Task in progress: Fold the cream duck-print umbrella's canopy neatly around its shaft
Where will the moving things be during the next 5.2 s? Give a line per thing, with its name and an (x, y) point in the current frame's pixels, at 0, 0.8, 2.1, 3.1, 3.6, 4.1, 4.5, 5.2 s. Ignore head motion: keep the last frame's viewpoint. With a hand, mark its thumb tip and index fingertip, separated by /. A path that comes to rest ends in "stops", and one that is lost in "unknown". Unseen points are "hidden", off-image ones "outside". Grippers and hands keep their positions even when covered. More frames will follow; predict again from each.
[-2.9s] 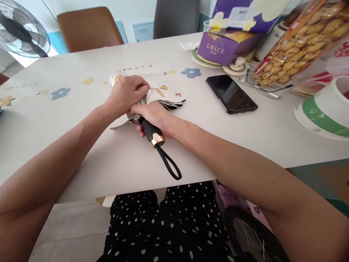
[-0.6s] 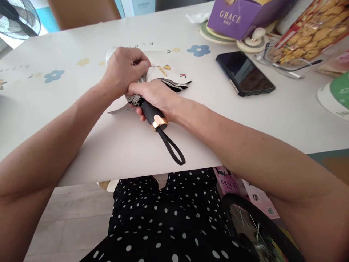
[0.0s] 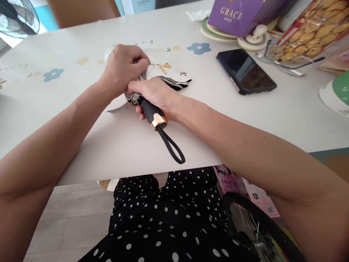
cream duck-print folding umbrella: (140, 79) (140, 78) (138, 79) (138, 75) (140, 73) (142, 70) (140, 74) (147, 67)
left hand: (142, 63)/(150, 68) (142, 64)/(150, 69) (134, 53)/(129, 55) (136, 53)/(138, 56) (135, 51)/(134, 53) unknown
right hand: (127, 93)/(134, 94) (127, 93)/(133, 91) (128, 94)/(134, 93) (121, 81)/(125, 88) (122, 79)/(127, 85) (124, 80)/(129, 86) (130, 82)/(132, 85) (124, 84)/(132, 88)

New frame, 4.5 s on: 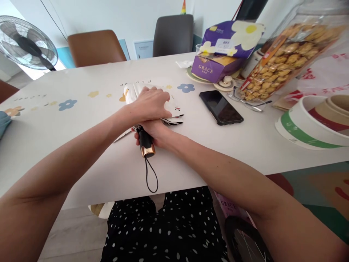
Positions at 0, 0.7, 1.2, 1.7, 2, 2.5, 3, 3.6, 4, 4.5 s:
cream duck-print folding umbrella: (141, 111) (147, 109) (142, 104) (157, 77) (159, 75) (145, 100) (143, 95) (149, 106) (150, 106) (147, 101)
left hand: (168, 106)/(168, 101) (148, 68)/(160, 67) (96, 124)/(101, 121) (106, 113)/(105, 107) (120, 108)/(124, 104) (143, 90)/(139, 87) (141, 75)/(145, 81) (148, 82)/(147, 72) (178, 105)/(182, 110) (103, 83)/(108, 69)
right hand: (133, 117)/(134, 119) (129, 120)/(134, 122) (137, 101)/(139, 114) (150, 82)/(152, 101) (146, 90)/(151, 102) (136, 116)/(140, 121) (136, 104)/(138, 109) (135, 116)/(138, 121) (136, 118)/(139, 121) (135, 113)/(138, 117)

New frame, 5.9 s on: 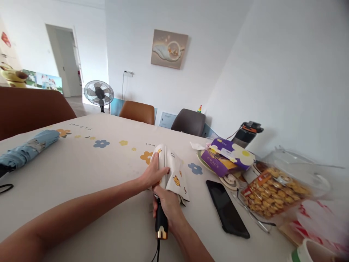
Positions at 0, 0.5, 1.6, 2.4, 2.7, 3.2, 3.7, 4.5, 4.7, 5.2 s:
cream duck-print folding umbrella: (165, 178) (156, 178) (155, 184) (155, 183) (153, 179) (157, 172) (161, 179) (156, 178) (155, 179) (159, 182)
left hand: (168, 167)/(161, 154) (155, 147)/(159, 151) (171, 178)/(176, 181) (175, 158)/(178, 159) (137, 153)/(142, 152) (125, 162)/(129, 162) (154, 168)/(157, 162) (155, 148)/(157, 151) (156, 147)/(160, 152) (173, 175)/(174, 164)
right hand: (153, 188)/(155, 196) (146, 187)/(145, 193) (145, 188)/(143, 199) (145, 186)/(142, 198) (147, 186)/(147, 191) (157, 177)/(155, 187) (154, 182)/(156, 191) (147, 185)/(145, 184) (147, 185)/(141, 187) (152, 184)/(151, 189)

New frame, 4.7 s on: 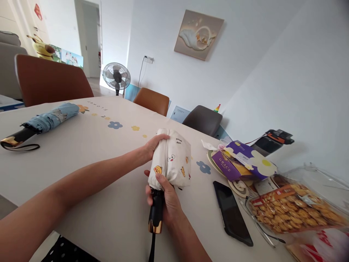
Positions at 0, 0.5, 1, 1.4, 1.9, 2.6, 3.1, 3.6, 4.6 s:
cream duck-print folding umbrella: (166, 167) (169, 172) (169, 173) (172, 171) (172, 167) (175, 168) (168, 169) (169, 168) (167, 172)
left hand: (171, 137)/(174, 143) (184, 168)/(187, 158) (186, 186)/(185, 185) (183, 150)/(181, 150) (149, 148)/(145, 151) (165, 158)/(167, 151) (173, 147)/(171, 148) (172, 140)/(174, 143) (181, 186)/(185, 180)
right hand: (158, 171)/(151, 172) (162, 172)/(160, 177) unknown

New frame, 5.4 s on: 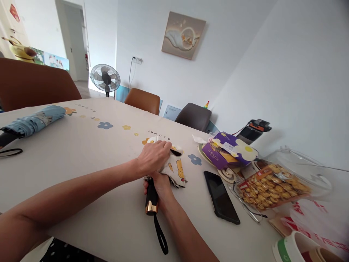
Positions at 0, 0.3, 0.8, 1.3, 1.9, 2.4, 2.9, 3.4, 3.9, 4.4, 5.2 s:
cream duck-print folding umbrella: (158, 164) (161, 163) (164, 160) (164, 163) (160, 160) (167, 161) (162, 168) (163, 168) (164, 161) (164, 161) (162, 160)
left hand: (165, 151)/(166, 153) (159, 138)/(156, 140) (132, 157)/(131, 152) (166, 151)/(161, 141) (162, 136)/(166, 141) (163, 135)/(164, 136) (181, 179)/(187, 171) (186, 166)/(185, 167) (148, 142)/(144, 142) (132, 149)/(131, 141) (168, 139)/(167, 139)

